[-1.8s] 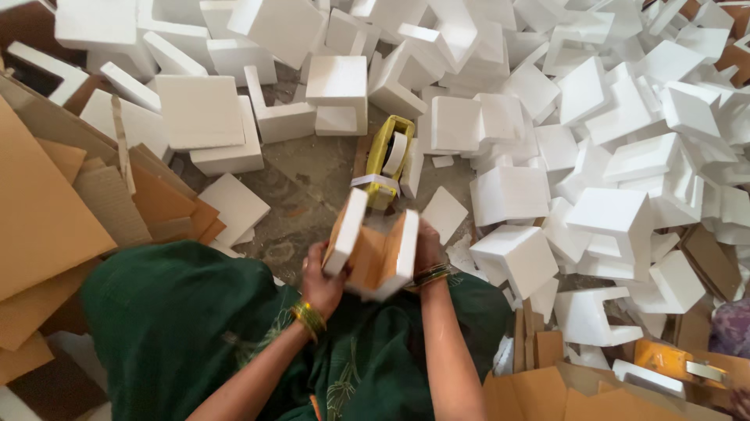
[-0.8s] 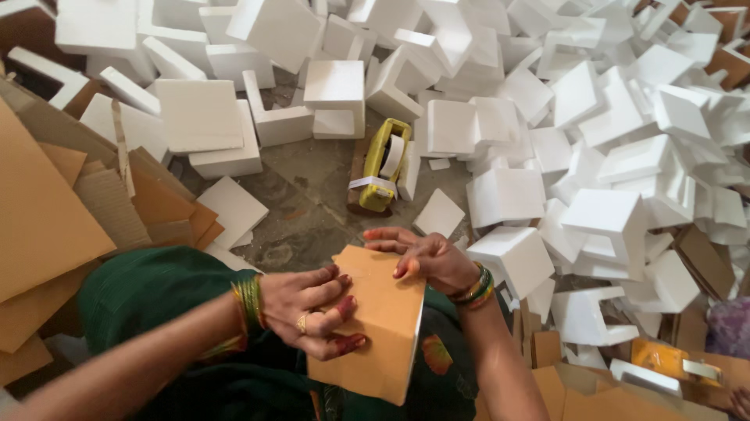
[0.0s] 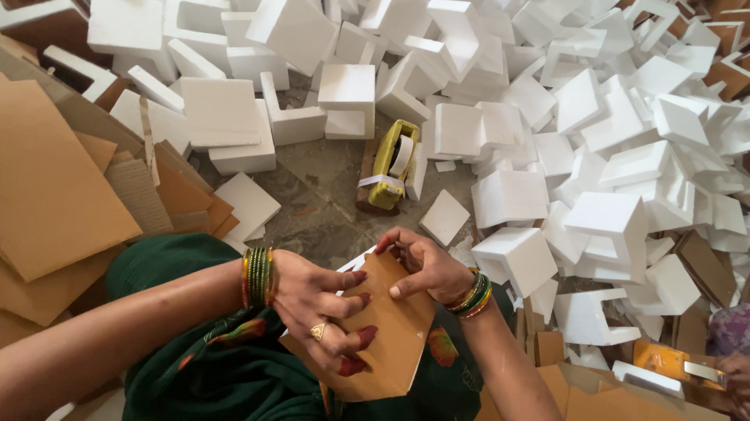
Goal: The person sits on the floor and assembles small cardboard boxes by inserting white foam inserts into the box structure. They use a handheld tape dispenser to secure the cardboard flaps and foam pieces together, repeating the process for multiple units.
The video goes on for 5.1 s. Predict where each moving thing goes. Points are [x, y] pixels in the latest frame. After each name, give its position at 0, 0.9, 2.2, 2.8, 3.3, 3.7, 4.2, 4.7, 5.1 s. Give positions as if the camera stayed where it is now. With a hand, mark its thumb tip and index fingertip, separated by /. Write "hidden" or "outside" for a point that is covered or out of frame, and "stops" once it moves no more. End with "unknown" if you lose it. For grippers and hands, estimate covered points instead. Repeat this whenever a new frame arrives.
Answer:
cardboard-wrapped foam box: [366, 327] [22, 114] hidden hidden hidden hidden hidden hidden hidden
white U-shaped foam insert: [220, 112] [220, 112] [293, 137] [387, 235] [356, 227] [352, 217] [339, 193] stops
orange-brown cardboard strip: hidden hidden hidden hidden hidden [356, 190] [359, 215] [456, 199] [378, 227]
tan cardboard strip: hidden hidden hidden hidden hidden [347, 199] [324, 225] [218, 169] [241, 191]
left hand: [353, 335]/[365, 361] [269, 224]/[267, 173] [246, 164]/[279, 159] [141, 205]/[51, 159] unknown
right hand: [394, 292]/[378, 251] [411, 248]/[409, 247] [368, 251]/[372, 237] [354, 267]/[364, 235] [330, 259]/[348, 220] [331, 232]/[383, 190] [369, 240]/[361, 219] [458, 238]/[455, 228] [406, 246]/[402, 241]

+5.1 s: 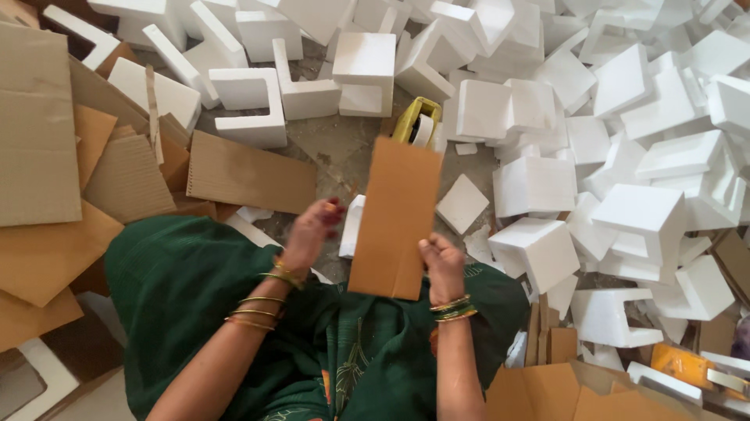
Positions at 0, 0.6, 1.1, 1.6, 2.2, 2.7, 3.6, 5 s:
white U-shaped foam insert: [353, 228] hidden hidden [380, 214] [384, 195] [377, 192] [381, 200] [388, 190]
orange-brown cardboard strip: [395, 219] [388, 216] [387, 223] [377, 229] [373, 225] [372, 217] [377, 222] [377, 226]
left hand: [342, 218]/[322, 205] [371, 219]/[366, 216] [366, 221]/[360, 216] [361, 220]/[356, 215] [362, 217]/[343, 209] [360, 219]/[342, 199] [362, 228]/[350, 185] [354, 210]/[362, 186]
right hand: [425, 240]/[420, 234] [395, 228]/[398, 232] [395, 222]/[397, 227] [384, 226]/[398, 234] [391, 219]/[390, 247] [351, 252]/[361, 241] [386, 235]/[382, 212] [400, 225]/[404, 228]

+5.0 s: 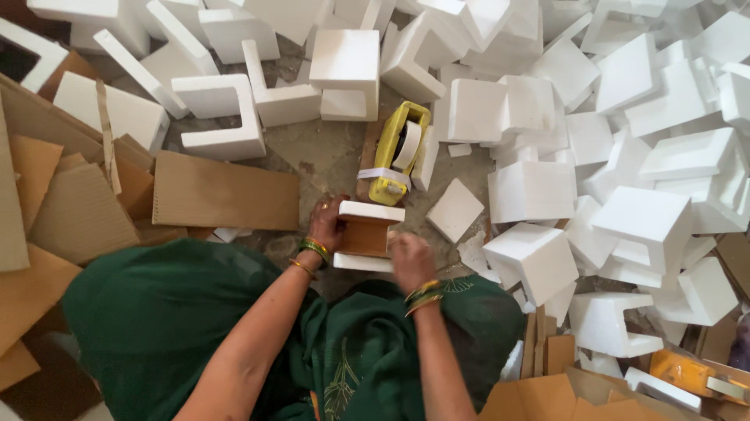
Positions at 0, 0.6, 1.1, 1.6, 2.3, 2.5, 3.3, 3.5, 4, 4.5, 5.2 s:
white U-shaped foam insert: [368, 235] [368, 234] [369, 228] [361, 232] [363, 225] [350, 253] [358, 251] [359, 247] [338, 273] [353, 255] [331, 220]
orange-brown cardboard strip: [366, 236] [366, 234] [368, 228] [358, 234] [359, 226] [355, 256] [354, 254] [356, 252] [329, 304] [351, 262] [332, 212]
left hand: [341, 220]/[349, 196] [351, 220]/[351, 200] [357, 217]/[347, 189] [351, 217]/[353, 206] [334, 245]/[320, 209] [331, 247]/[338, 219] [341, 238]/[345, 202] [343, 236]/[348, 204] [331, 228]/[343, 206] [342, 240]/[345, 214] [325, 218]/[318, 200]
right hand: [388, 237]/[393, 239] [359, 284]/[361, 248] [367, 263]/[361, 252] [362, 226]/[369, 205] [373, 245]/[397, 241] [389, 240]/[408, 217] [378, 249]/[382, 231] [376, 247]/[380, 232] [372, 249]/[373, 228] [359, 250]/[364, 233] [412, 253]/[408, 241]

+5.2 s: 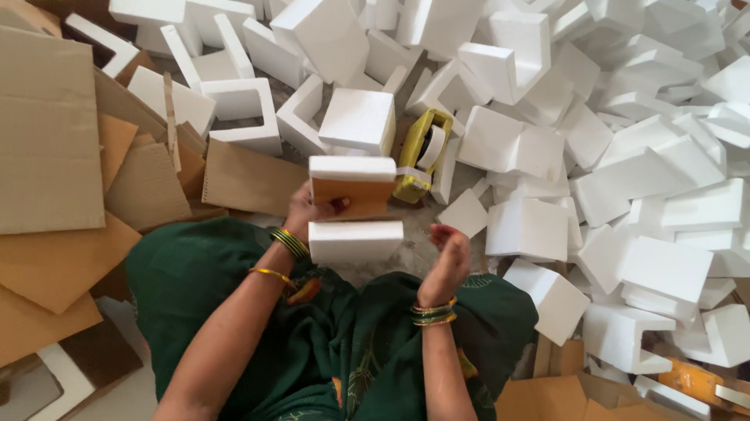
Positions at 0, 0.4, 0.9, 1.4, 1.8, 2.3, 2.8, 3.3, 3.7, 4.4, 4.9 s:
white U-shaped foam insert: [354, 208] [354, 213] [354, 213] [358, 220] [359, 219] [362, 248] [360, 225] [357, 221] [362, 224] [318, 213] [328, 244]
orange-brown cardboard strip: [355, 201] [359, 210] [356, 211] [357, 217] [356, 223] [364, 248] [364, 217] [361, 215] [364, 221] [329, 219] [340, 253]
long tan cardboard strip: hidden hidden hidden hidden hidden hidden hidden [549, 415] [574, 415] [644, 383] [444, 235]
left hand: [348, 206]/[342, 189] [342, 203]/[340, 188] [339, 209]/[338, 184] [341, 214]/[343, 186] [351, 210]/[340, 190] [361, 237]/[363, 210] [350, 217]/[349, 197] [355, 211]/[348, 196] [356, 212]/[348, 194] [326, 214]/[329, 198] [348, 229]/[360, 212]
right hand: [432, 239]/[428, 229] [362, 259]/[378, 234] [361, 268]/[376, 225] [361, 272]/[376, 214] [350, 264]/[350, 236] [375, 231]/[385, 201] [516, 235]/[534, 222] [571, 416]/[596, 420] [550, 409]/[572, 416] [584, 325]/[597, 309] [477, 219]/[472, 196]

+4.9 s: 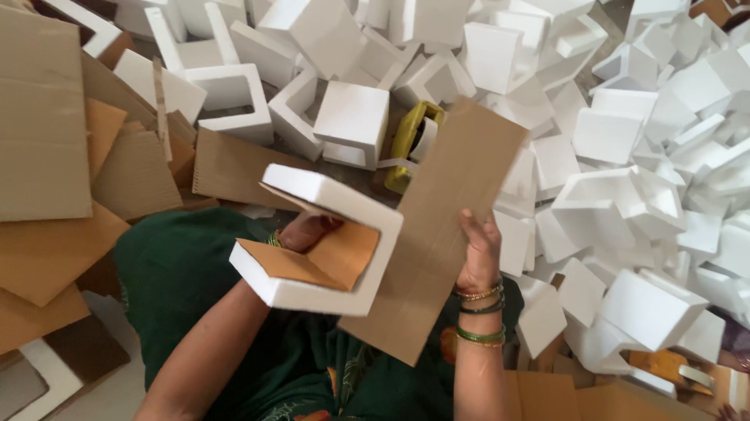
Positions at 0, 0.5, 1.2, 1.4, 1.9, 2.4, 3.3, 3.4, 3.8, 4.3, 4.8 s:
white U-shaped foam insert: [322, 240] [343, 254] [344, 245] [347, 244] [350, 261] [367, 257] [360, 223] [360, 235] [353, 229] [366, 234] [369, 229]
orange-brown cardboard strip: [334, 249] [340, 269] [344, 254] [347, 253] [351, 272] [364, 259] [354, 226] [354, 235] [349, 230] [363, 234] [366, 229]
long tan cardboard strip: [436, 232] [383, 245] [376, 249] [376, 248] [376, 255] [356, 331] [354, 268] [351, 275] [337, 268] stops
left hand: [342, 226]/[354, 209] [360, 218]/[359, 190] [357, 210]/[355, 195] [359, 212]/[354, 194] [360, 201]/[353, 159] [368, 230]/[362, 206] [346, 217]/[343, 194] [345, 226]/[346, 203] [348, 220]/[350, 203] [360, 198]/[369, 205] [378, 211]/[377, 196]
right hand: [468, 215]/[462, 195] [412, 224]/[403, 203] [419, 224]/[397, 209] [422, 224]/[398, 207] [406, 257]/[453, 157] [401, 240]/[417, 200] [366, 269]/[416, 211] [368, 275]/[408, 223] [361, 267]/[363, 242] [365, 271]/[366, 246] [360, 263]/[369, 238]

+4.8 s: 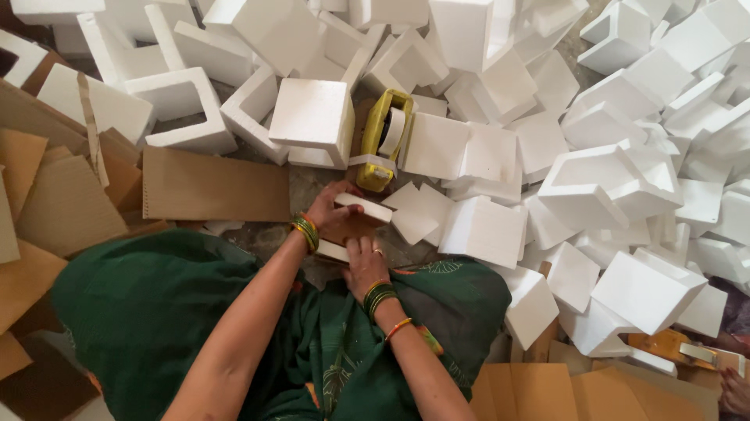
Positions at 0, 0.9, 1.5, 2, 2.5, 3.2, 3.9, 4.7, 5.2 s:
white U-shaped foam insert: [352, 229] [362, 229] [366, 234] [365, 235] [362, 232] [367, 238] [365, 236] [364, 235] [366, 244]
orange-brown cardboard strip: [349, 229] [357, 230] [365, 235] [360, 239] [363, 234] [366, 239] [362, 236] [357, 237] [365, 244]
long tan cardboard strip: [325, 270] [340, 272] [342, 277] [341, 279] [341, 276] [346, 282] [345, 276] [346, 277] [344, 283]
left hand: [360, 209]/[357, 194] [354, 189]/[354, 190] [367, 213]/[374, 197] [364, 215]/[369, 200] [372, 221]/[368, 195] [355, 217]/[363, 199] [354, 214]/[359, 195] [353, 213]/[360, 196] [354, 220]/[360, 202]
right hand: [346, 265]/[353, 239] [373, 211]/[384, 198] [392, 185]/[397, 176] [370, 234]/[370, 235] [378, 229]/[383, 220] [386, 206]/[380, 209] [398, 226]/[393, 206] [366, 222]/[368, 217] [402, 211]/[402, 206]

